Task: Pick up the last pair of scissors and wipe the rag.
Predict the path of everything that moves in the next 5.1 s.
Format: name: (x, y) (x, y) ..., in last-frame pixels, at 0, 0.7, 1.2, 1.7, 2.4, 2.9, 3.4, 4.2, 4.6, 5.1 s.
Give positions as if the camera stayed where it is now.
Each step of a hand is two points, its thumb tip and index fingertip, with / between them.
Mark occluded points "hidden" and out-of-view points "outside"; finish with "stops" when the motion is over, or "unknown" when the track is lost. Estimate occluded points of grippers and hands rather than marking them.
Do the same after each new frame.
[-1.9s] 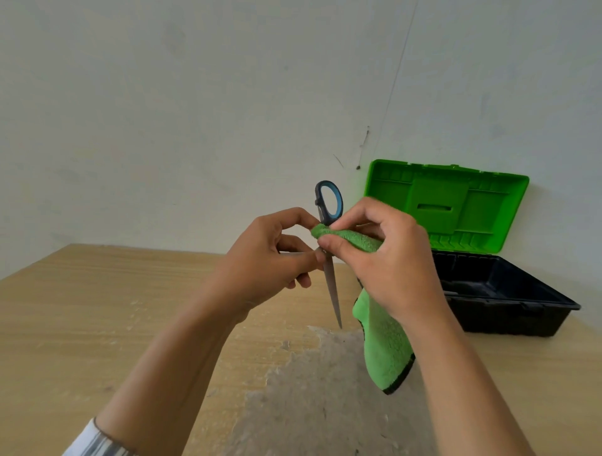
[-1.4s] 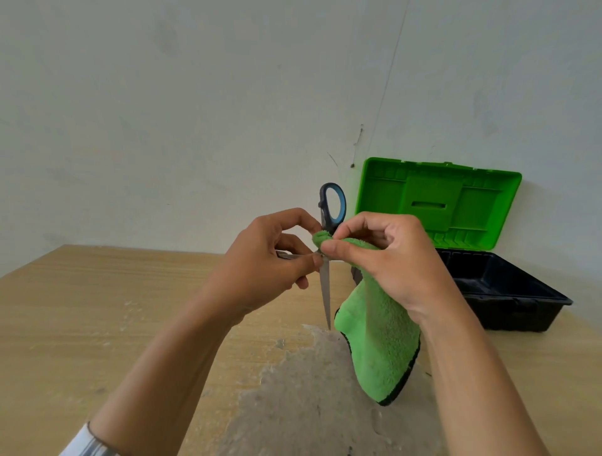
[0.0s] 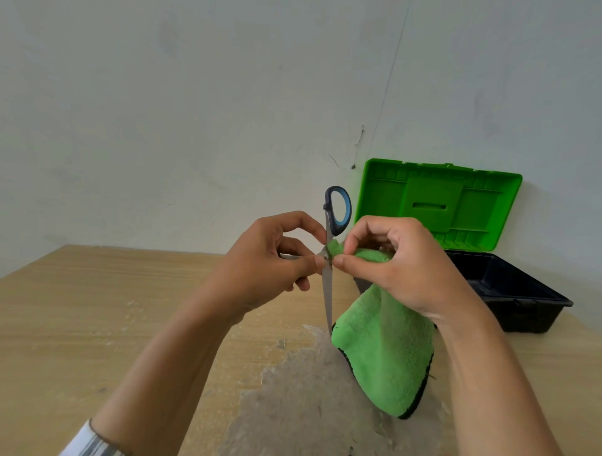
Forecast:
blue and black handled scissors: (327, 256) (333, 238) (316, 246) (308, 250) (311, 264) (312, 267) (314, 267) (297, 245) (303, 246) (298, 242)
green rag with black trim: (386, 338) (392, 348) (383, 353) (390, 333) (377, 330) (379, 342) (386, 345) (363, 342) (384, 337) (365, 351)
left hand: (326, 259)/(329, 246) (305, 257)/(302, 212) (322, 252)/(318, 243) (306, 248)/(309, 249) (312, 256)/(308, 266) (312, 258)/(310, 267) (306, 265)/(314, 269) (299, 251)/(307, 254) (293, 243)/(300, 248) (290, 237)/(298, 240)
right hand: (331, 261)/(346, 259) (372, 254)/(375, 253) (344, 260)/(344, 260) (395, 215)/(395, 224) (363, 243)/(358, 241) (345, 265)/(349, 253) (373, 256)/(372, 250) (309, 248)/(309, 242) (372, 231)/(371, 223) (313, 261)/(306, 252)

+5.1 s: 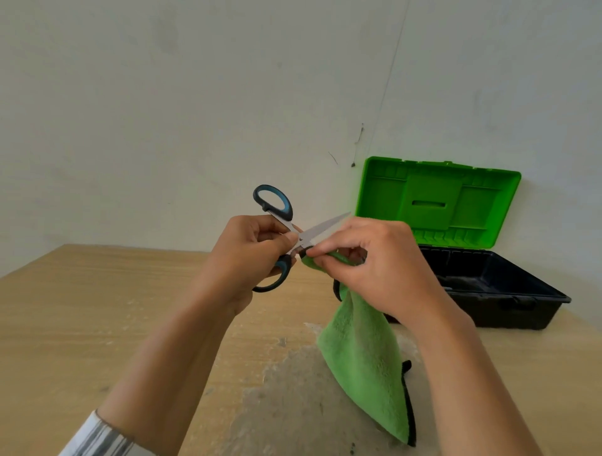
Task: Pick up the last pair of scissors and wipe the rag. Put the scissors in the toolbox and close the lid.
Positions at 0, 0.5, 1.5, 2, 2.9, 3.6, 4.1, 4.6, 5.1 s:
blue and black handled scissors: (299, 240) (299, 234) (311, 230) (313, 230) (374, 235) (436, 266) (420, 283) stops
green rag with black trim: (367, 348) (374, 332) (386, 335) (390, 326) (403, 408) (374, 384) stops
left hand: (292, 235)/(299, 238) (289, 229)/(298, 230) (309, 226)/(285, 213) (312, 253)/(285, 200) (369, 239)/(344, 221) (437, 266)/(398, 250) (422, 288)/(388, 265) (374, 243)/(361, 231) (356, 218)/(363, 253)
right hand: (314, 258)/(308, 250) (377, 232)/(372, 227) (363, 232)/(385, 227) (373, 219)/(405, 216) (357, 344)/(354, 334) (460, 352)/(450, 343) (458, 351)/(450, 342) (468, 268)/(458, 263) (423, 175)/(426, 153)

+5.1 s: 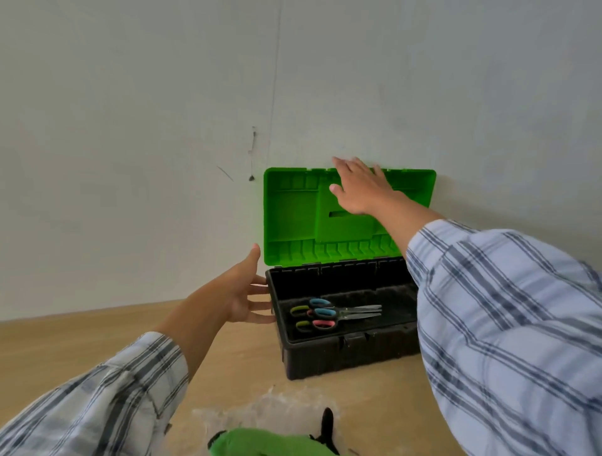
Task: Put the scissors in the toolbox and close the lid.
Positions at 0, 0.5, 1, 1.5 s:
green toolbox lid: (346, 215) (361, 227) (381, 282) (381, 283)
left hand: (259, 247)/(276, 286) (262, 245)/(278, 291) (315, 290)/(297, 305) (311, 306)/(293, 317)
right hand: (333, 184)/(336, 157) (362, 202)/(360, 177) (378, 325)/(368, 279) (378, 331)/(367, 284)

